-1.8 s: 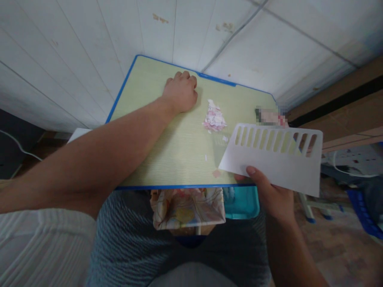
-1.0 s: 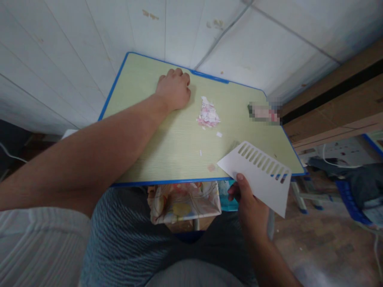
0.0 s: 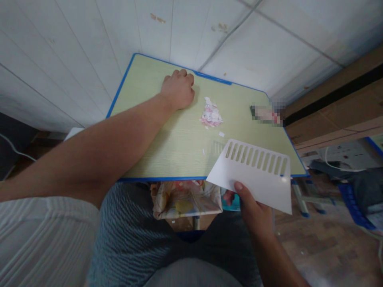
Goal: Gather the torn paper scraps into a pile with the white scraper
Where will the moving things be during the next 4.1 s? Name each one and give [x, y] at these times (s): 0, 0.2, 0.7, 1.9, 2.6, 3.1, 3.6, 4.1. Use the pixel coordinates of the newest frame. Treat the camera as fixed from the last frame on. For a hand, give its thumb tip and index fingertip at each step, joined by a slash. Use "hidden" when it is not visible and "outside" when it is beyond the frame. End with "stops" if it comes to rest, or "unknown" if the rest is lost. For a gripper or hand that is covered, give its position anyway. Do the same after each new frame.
white slotted plastic scraper: [254, 172] [254, 168] [256, 119] [270, 138] [240, 87] [246, 77] [248, 99] [248, 100]
pile of torn paper scraps: [211, 115] [211, 115] [211, 115] [211, 115] [211, 115] [211, 115] [201, 116] [201, 115]
left hand: [190, 90]/[195, 87] [188, 89]/[193, 84] [178, 99]/[177, 92] [167, 111]/[164, 105] [176, 86]/[177, 83] [177, 88]/[179, 86] stops
right hand: [234, 178]/[230, 197] [234, 175]/[229, 196] [236, 128]/[231, 137] [254, 146]/[255, 148] [231, 98]/[232, 100] [229, 96]/[232, 104] [226, 117]/[229, 129] [226, 120]/[229, 130]

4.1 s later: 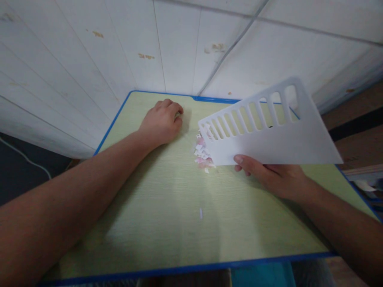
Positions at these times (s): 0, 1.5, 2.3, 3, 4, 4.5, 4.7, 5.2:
white slotted plastic scraper: [266, 131] [254, 143] [256, 143] [258, 135] [241, 176] [253, 177] [255, 173] [240, 177]
pile of torn paper scraps: [203, 152] [207, 148] [210, 145] stops
left hand: [176, 119]/[183, 114] [178, 117]/[184, 114] [178, 116]/[183, 112] [177, 116]/[181, 111] [183, 117]/[185, 112] stops
right hand: [236, 158]/[242, 173] [231, 179]/[241, 191] [243, 185]/[255, 190] [239, 179]/[251, 181] [267, 236]/[264, 219] [273, 215]/[256, 184] [280, 223]/[257, 190] [273, 226]/[260, 202]

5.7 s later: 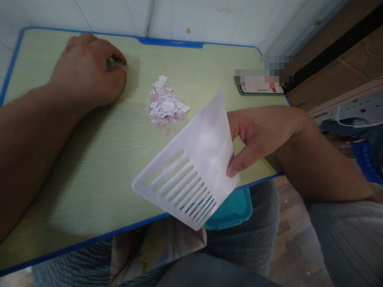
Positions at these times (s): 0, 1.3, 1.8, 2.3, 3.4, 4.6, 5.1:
white slotted plastic scraper: [193, 166] [175, 161] [179, 149] hidden [265, 154] [205, 171] [258, 33]
left hand: [126, 68]/[123, 63] [123, 70]/[123, 63] [124, 73]/[128, 66] [124, 72]/[129, 67] [130, 70]/[140, 68] [129, 69]/[141, 65] [126, 72]/[135, 69]
right hand: [230, 190]/[217, 166] [216, 192]/[206, 177] [206, 188]/[196, 161] unknown

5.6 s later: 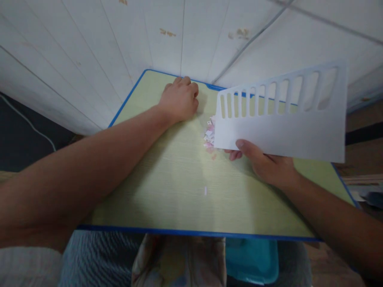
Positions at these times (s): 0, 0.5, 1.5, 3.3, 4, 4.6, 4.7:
white slotted plastic scraper: [280, 116] [284, 115] [270, 145] hidden [275, 129] [278, 123] [277, 125]
right hand: [233, 142]/[234, 162] [233, 144]/[241, 165] [228, 187]/[223, 174] unknown

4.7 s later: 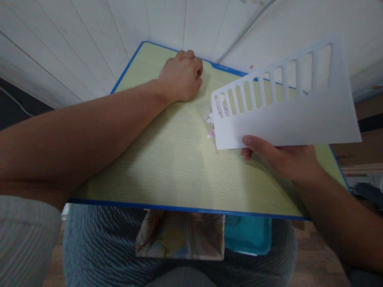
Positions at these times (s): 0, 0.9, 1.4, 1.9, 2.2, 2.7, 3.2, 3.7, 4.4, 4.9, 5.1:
white slotted plastic scraper: [286, 104] [255, 146] [272, 125] [299, 93] [288, 101] [287, 98] [269, 122] [301, 95] [291, 102] [281, 104] [272, 107]
pile of torn paper scraps: [214, 120] [220, 120] [220, 120] [220, 120] [215, 117] [212, 119] [221, 119] [221, 119] [213, 117] [217, 111] [218, 109]
right hand: [235, 139]/[250, 157] [227, 187]/[239, 197] [233, 168]/[246, 182] [251, 122]/[256, 138] [242, 132]/[252, 148] [241, 131]/[246, 148] [232, 159]/[242, 174] [247, 129]/[252, 148] [239, 136]/[243, 149] [236, 139]/[243, 153] [234, 139]/[242, 156]

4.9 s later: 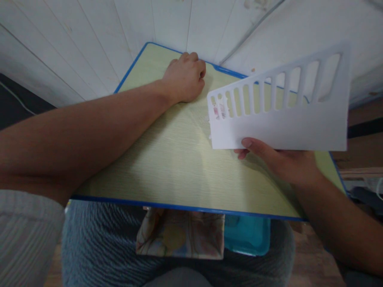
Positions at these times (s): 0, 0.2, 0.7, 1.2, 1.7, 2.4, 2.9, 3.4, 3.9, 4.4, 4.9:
white slotted plastic scraper: [281, 108] [273, 110] [253, 125] [252, 124] [239, 146] [237, 149] [244, 141] [291, 101] [269, 107] [271, 103] [272, 113]
pile of torn paper scraps: [219, 112] [220, 111] [222, 118] [222, 118] [222, 118] [222, 118] [222, 118] [222, 118] [220, 123] [225, 116] [222, 113]
left hand: [198, 79]/[201, 77] [198, 79]/[201, 77] [198, 79]/[201, 77] [199, 79]/[201, 76] [199, 78]/[201, 76] [198, 79]/[201, 76] [199, 77]/[201, 76] [197, 82]/[202, 81] [192, 81]/[198, 81] [191, 83]/[195, 82] [195, 83]/[200, 82]
right hand: [238, 141]/[243, 155] [235, 140]/[242, 157] [226, 153]/[237, 171] [226, 154]/[237, 171] [222, 179]/[239, 193] [223, 188]/[232, 197] [227, 179]/[237, 186] [250, 121]/[254, 137] [238, 127]/[241, 142] [242, 124]/[242, 141] [236, 138]/[245, 154]

